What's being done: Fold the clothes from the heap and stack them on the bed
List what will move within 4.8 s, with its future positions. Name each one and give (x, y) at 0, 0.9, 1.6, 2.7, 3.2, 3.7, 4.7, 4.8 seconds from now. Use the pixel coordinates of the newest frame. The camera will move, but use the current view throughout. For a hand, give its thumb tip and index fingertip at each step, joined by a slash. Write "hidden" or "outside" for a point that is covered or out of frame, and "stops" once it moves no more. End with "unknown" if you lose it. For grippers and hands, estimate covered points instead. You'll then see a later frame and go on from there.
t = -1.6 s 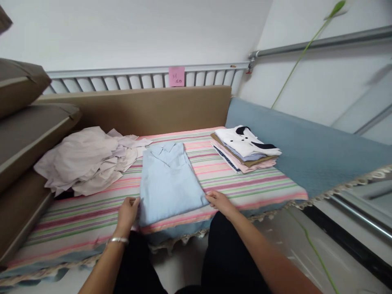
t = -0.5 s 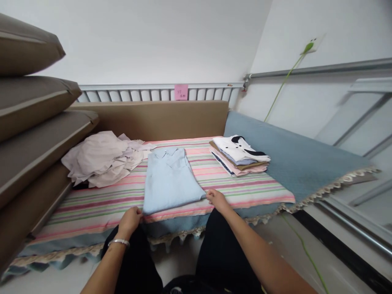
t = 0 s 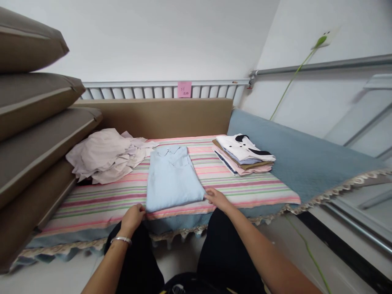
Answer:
light blue shirt: (173, 179) (172, 178) (173, 182) (176, 175) (178, 184) (176, 172) (178, 184) (180, 185)
left hand: (144, 213)/(145, 215) (156, 214)/(164, 197) (148, 211)/(156, 210) (155, 156)/(152, 158) (161, 163)/(159, 165) (161, 155)/(159, 154) (148, 198)/(156, 195) (152, 193)/(155, 188)
right hand: (206, 196)/(206, 195) (198, 204)/(187, 192) (204, 197)/(196, 198) (190, 151)/(189, 152) (182, 161)/(183, 161) (184, 150)/(184, 150) (207, 189)/(203, 190) (210, 181)/(208, 179)

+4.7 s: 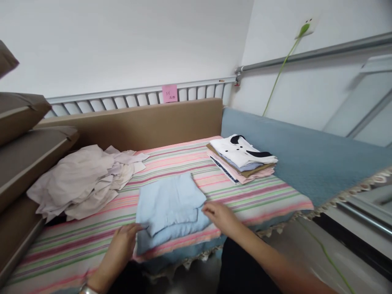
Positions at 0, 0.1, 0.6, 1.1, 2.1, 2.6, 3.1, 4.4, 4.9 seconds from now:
light blue shirt: (171, 208) (173, 209) (172, 208) (173, 210) (170, 209) (170, 211) (171, 213) (192, 224) (211, 218)
left hand: (135, 235)/(146, 228) (139, 227)/(144, 218) (141, 215)/(140, 214) (141, 218)/(139, 215) (164, 221)/(162, 209) unknown
right hand: (206, 213)/(202, 214) (209, 201)/(206, 197) (200, 200)/(199, 193) (207, 197)/(205, 193) (185, 207)/(185, 197) (211, 231)/(211, 225) (181, 234)/(179, 234) (215, 254)/(209, 235) (245, 247)/(231, 220)

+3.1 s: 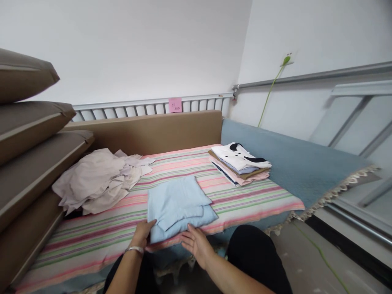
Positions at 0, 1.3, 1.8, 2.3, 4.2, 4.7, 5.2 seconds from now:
light blue shirt: (179, 207) (199, 215) (216, 208) (258, 186) (244, 156) (244, 156) (229, 152)
left hand: (158, 220)/(156, 222) (171, 217)/(168, 219) unknown
right hand: (190, 223)/(187, 226) (219, 240)/(213, 226) (245, 231)/(232, 212) (285, 186)/(264, 172) (225, 152)/(225, 151) (225, 152)/(226, 150) (201, 200)/(198, 194)

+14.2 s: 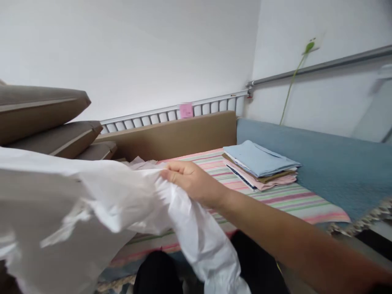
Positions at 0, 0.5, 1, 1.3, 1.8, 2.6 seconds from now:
white collared shirt: (116, 208) (192, 201) (188, 211) stops
right hand: (161, 168)/(165, 180) (221, 173)/(218, 177) (243, 214)/(242, 210) (237, 237)/(232, 222) (250, 234)/(248, 229) (251, 243)/(246, 235)

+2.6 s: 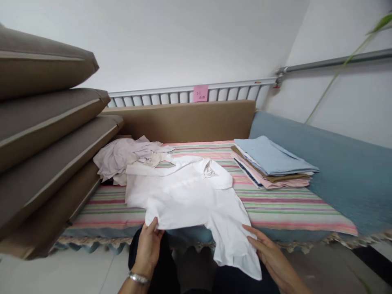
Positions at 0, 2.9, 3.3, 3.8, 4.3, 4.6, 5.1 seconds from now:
white collared shirt: (187, 196) (175, 191) (180, 189) (171, 189) (167, 191) (166, 188) (172, 180)
left hand: (160, 219)/(158, 215) (124, 214)/(122, 216) (124, 214)/(125, 216) (144, 211)/(143, 202) (156, 205)/(153, 197) (194, 177)/(192, 172) (198, 170)/(195, 172)
right hand: (248, 234)/(243, 226) (226, 184)/(228, 187) (224, 187)/(227, 187) (219, 193)/(215, 189) (213, 198)/(215, 188) (214, 197)/(215, 187) (219, 190)/(217, 184)

